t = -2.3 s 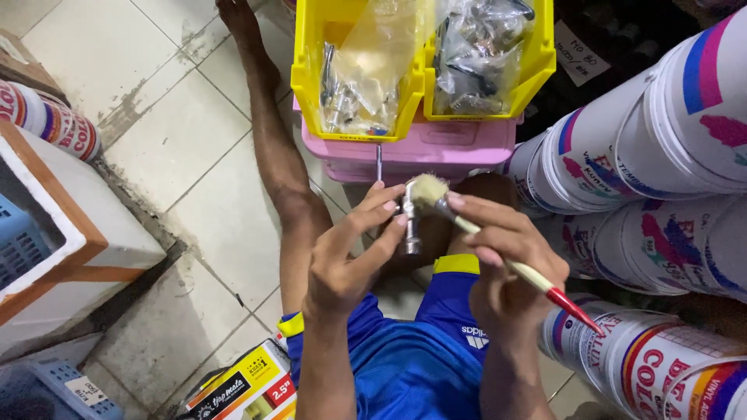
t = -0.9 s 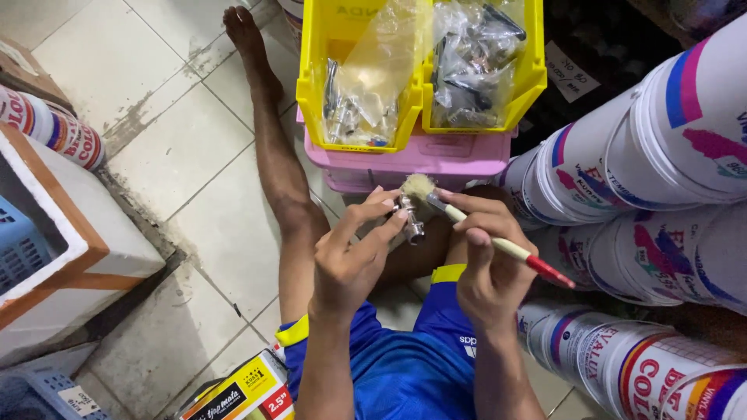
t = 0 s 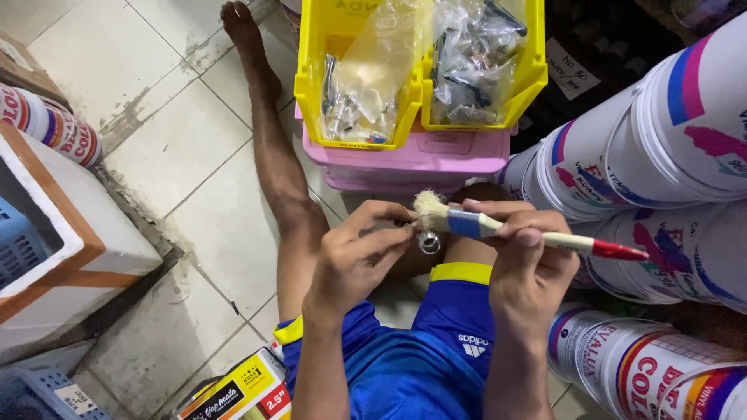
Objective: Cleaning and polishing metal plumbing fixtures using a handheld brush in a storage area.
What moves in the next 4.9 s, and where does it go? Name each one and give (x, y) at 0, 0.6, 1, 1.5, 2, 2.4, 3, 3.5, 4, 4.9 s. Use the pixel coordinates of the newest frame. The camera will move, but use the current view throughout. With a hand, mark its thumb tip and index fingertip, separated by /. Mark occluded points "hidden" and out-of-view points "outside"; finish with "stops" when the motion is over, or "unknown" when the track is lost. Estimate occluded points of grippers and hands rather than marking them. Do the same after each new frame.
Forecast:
cream paintbrush with red tip: (519, 233) (480, 250) (488, 242) (501, 238) (486, 266) (498, 261) (488, 230) (526, 226) (479, 227) (465, 235)
chrome faucet with black lever: (425, 233) (412, 222) (399, 208) (402, 205) (392, 224) (389, 232) (387, 233) (406, 211) (402, 204) (378, 209)
left hand: (411, 232)/(420, 231) (405, 220)/(410, 207) (398, 215)/(402, 195) (412, 221)/(413, 192) (395, 243)/(419, 209) (429, 259)/(428, 208) (418, 252)/(419, 179) (407, 236)/(415, 159) (399, 204)/(416, 168) (371, 200)/(392, 168)
right hand: (540, 229)/(505, 235) (472, 258)/(450, 252) (491, 239)/(466, 249) (511, 234)/(487, 244) (479, 262)/(457, 269) (504, 263)/(475, 270) (497, 226)/(476, 243) (536, 217)/(499, 228) (462, 216)/(448, 237) (451, 230)/(439, 239)

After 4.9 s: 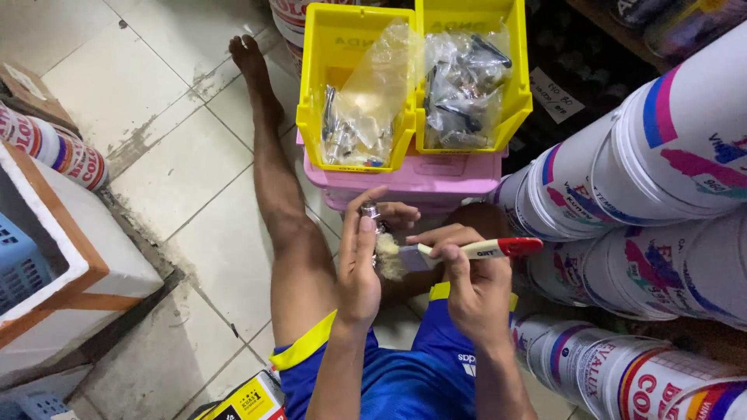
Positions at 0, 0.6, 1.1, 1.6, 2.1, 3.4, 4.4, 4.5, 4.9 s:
cream paintbrush with red tip: (455, 252) (536, 192) (497, 223) (476, 224) (460, 235) (462, 238) (489, 232) (489, 241) (516, 239)
chrome faucet with black lever: (372, 228) (408, 206) (380, 192) (383, 185) (378, 178) (363, 174) (392, 181) (399, 185) (423, 204)
left hand: (366, 220)/(385, 189) (434, 249)/(400, 142) (413, 229)/(372, 163) (374, 212)/(366, 183) (371, 210)/(363, 183) (359, 212)/(345, 184) (379, 213)/(375, 184) (381, 216)/(379, 185) (398, 221)/(404, 196)
right hand: (442, 247)/(431, 256) (548, 186)/(516, 192) (503, 230)/(482, 211) (475, 243)/(475, 213) (452, 250)/(451, 225) (454, 247)/(449, 222) (490, 226)/(469, 223) (492, 234)/(470, 232) (533, 226)/(493, 230)

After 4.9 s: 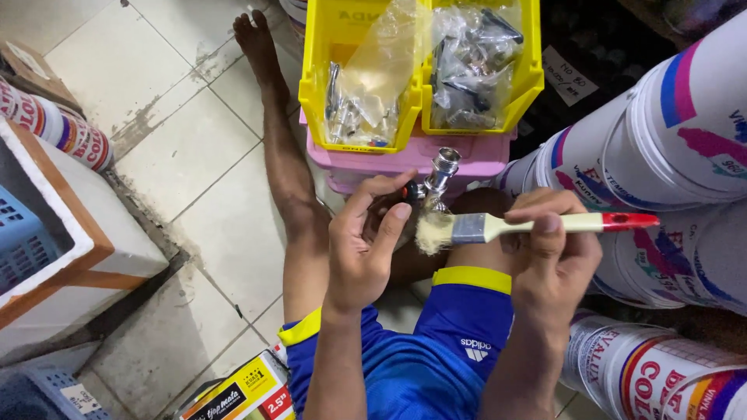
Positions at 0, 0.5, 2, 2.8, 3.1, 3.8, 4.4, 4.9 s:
cream paintbrush with red tip: (531, 225) (527, 205) (440, 206) (470, 214) (469, 219) (476, 217) (472, 215) (465, 230)
chrome faucet with black lever: (434, 187) (429, 201) (391, 181) (378, 158) (382, 160) (389, 167) (382, 170) (386, 165)
left hand: (407, 204)/(414, 178) (398, 210)/(413, 185) (381, 200)/(371, 167) (372, 184)/(361, 157) (380, 185)/(371, 159) (385, 190)/(386, 170) (386, 194)/(383, 178) (389, 197)/(381, 199)
right hand: (550, 211)/(506, 215) (560, 189)/(518, 200) (455, 184)/(445, 193) (474, 197)/(455, 201) (469, 214)/(456, 208) (492, 212)/(474, 207) (474, 215)/(457, 208) (456, 230)/(441, 227)

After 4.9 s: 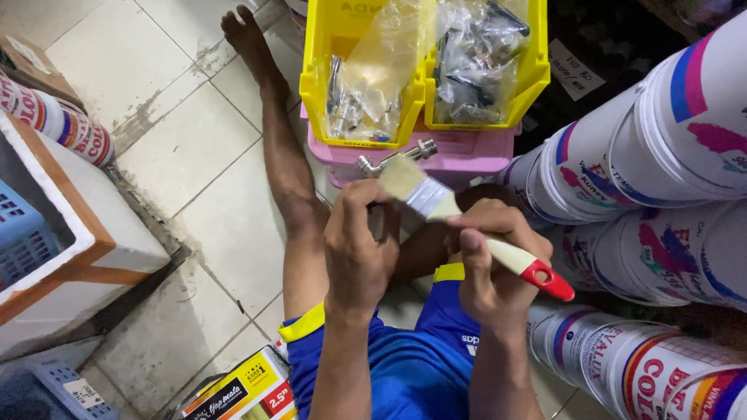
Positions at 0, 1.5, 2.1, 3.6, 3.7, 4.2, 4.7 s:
cream paintbrush with red tip: (473, 228) (492, 216) (495, 230) (521, 204) (524, 209) (542, 232) (580, 244)
chrome faucet with black lever: (393, 161) (395, 164) (408, 167) (408, 171) (408, 169) (426, 179) (450, 200)
left hand: (396, 193)/(388, 195) (395, 201)/(394, 202) (398, 204)/(400, 205) (421, 191)/(417, 175) (418, 195)/(388, 163) (444, 212)/(422, 178) (446, 218)/(448, 185)
right hand: (464, 227)/(448, 224) (483, 219)/(477, 203) (481, 231)/(475, 222) (505, 194)/(467, 176) (498, 198)/(465, 180) (504, 216)/(486, 192) (565, 229)/(549, 200)

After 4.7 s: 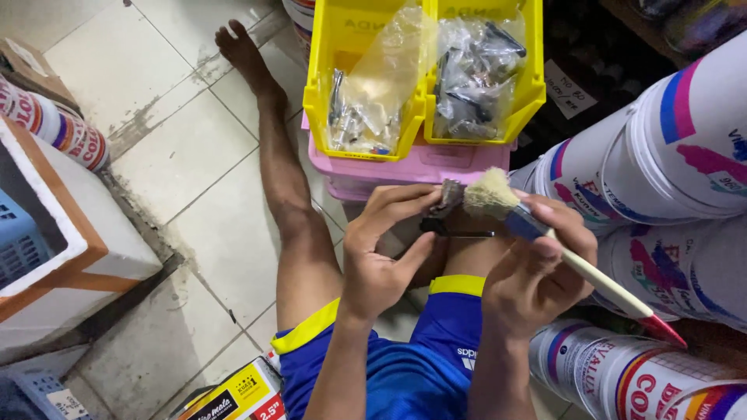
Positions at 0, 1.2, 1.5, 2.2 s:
cream paintbrush with red tip: (566, 254) (552, 241) (534, 231) (554, 234)
chrome faucet with black lever: (441, 210) (431, 226) (435, 234) (435, 232)
left hand: (437, 228)/(439, 196) (448, 248)/(432, 210) (446, 263)/(435, 217) (440, 267)/(435, 219)
right hand: (552, 240)/(537, 211) (526, 240)/(492, 226) (540, 242)/(494, 236) (527, 242)/(492, 228)

